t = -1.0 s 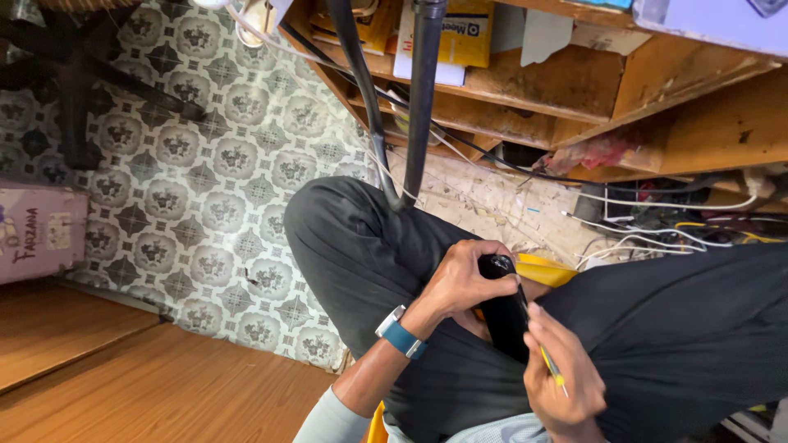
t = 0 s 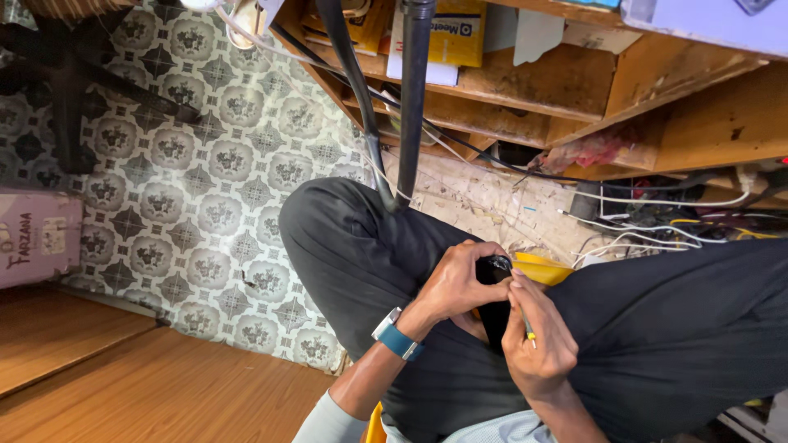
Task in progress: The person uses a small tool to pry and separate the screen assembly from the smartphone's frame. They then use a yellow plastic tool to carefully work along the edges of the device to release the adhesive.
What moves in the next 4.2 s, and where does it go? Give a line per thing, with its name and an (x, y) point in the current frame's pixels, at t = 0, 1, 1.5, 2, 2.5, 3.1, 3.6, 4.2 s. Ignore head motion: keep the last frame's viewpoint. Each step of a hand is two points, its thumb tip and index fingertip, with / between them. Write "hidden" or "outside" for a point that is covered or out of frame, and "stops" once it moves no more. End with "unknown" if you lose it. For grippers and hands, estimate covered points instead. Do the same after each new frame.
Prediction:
black smartphone: (495, 305) (512, 315) (511, 306) (514, 310) (519, 317) (527, 313) (532, 325) (551, 338)
yellow and black precision screwdriver: (524, 317) (559, 308) (586, 348) (594, 365) (591, 355) (578, 341) (630, 374) (583, 344)
left hand: (513, 289)/(504, 263) (528, 307)/(508, 267) (539, 337)/(501, 241) (535, 348)/(506, 244) (533, 352)/(513, 251) (551, 343)/(524, 266) (547, 361)/(520, 256) (533, 379)/(550, 295)
right hand: (513, 287)/(519, 282) (539, 296)/(544, 288) (571, 334)/(565, 321) (561, 342)/(560, 331) (563, 329)/(561, 322) (551, 317)/(555, 309) (607, 332)/(606, 319) (554, 365)/(556, 328)

